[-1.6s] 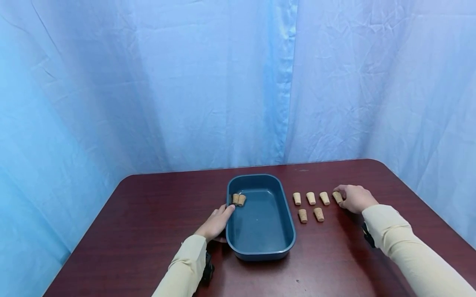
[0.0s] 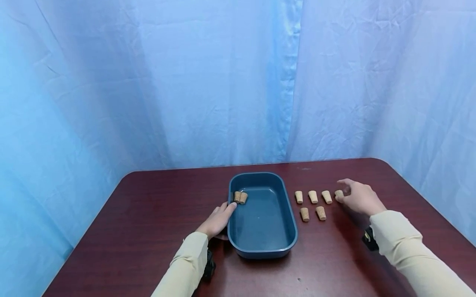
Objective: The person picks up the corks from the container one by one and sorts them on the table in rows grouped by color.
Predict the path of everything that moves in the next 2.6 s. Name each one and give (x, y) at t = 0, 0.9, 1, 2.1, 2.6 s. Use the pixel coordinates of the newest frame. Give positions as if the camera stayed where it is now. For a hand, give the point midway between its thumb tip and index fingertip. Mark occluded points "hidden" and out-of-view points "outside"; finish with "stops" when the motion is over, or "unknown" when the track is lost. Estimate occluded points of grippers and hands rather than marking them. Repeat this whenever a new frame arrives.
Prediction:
right hand: (339, 190) (296, 178) (292, 179) (260, 181) (252, 185)

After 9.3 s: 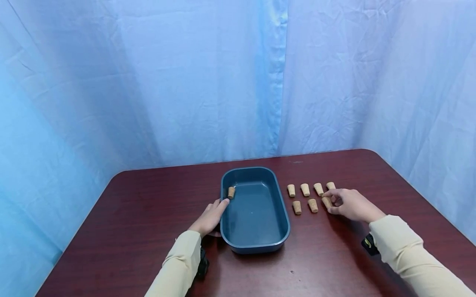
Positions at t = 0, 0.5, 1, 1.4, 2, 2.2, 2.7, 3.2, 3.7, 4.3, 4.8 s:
right hand: (328, 204) (328, 205) (327, 203) (316, 189) (286, 182) (277, 180) (255, 178) (240, 180) (237, 185) (235, 191) (234, 194)

